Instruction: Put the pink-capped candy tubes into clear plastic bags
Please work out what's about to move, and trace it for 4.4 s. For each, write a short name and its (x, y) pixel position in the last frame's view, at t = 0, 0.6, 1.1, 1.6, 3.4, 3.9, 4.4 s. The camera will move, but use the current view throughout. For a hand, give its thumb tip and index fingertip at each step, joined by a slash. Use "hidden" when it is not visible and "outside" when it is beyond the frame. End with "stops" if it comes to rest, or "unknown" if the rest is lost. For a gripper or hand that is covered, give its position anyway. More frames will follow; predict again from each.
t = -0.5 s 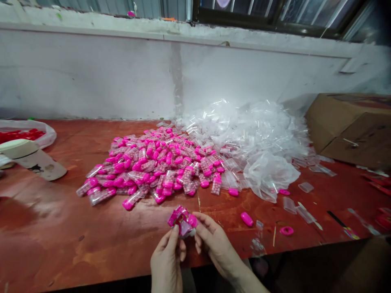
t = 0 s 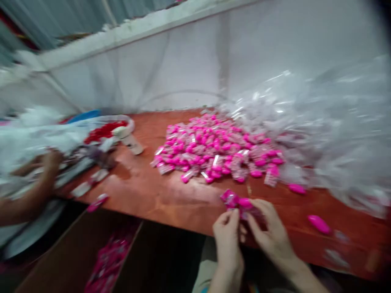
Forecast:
pink-capped candy tube: (249, 208) (248, 211) (251, 209) (252, 223) (280, 273) (233, 253) (198, 237)
pink printed wrapper sleeve: (227, 198) (225, 203) (221, 198) (231, 206) hidden hidden (184, 228)
left hand: (237, 210)/(240, 222) (235, 218)/(238, 228) (230, 209)/(229, 216) (244, 214)/(245, 223) unknown
right hand: (249, 216)/(246, 205) (247, 221)/(247, 209) (248, 210)/(247, 201) (249, 227)/(245, 210) (288, 292)/(268, 254) unknown

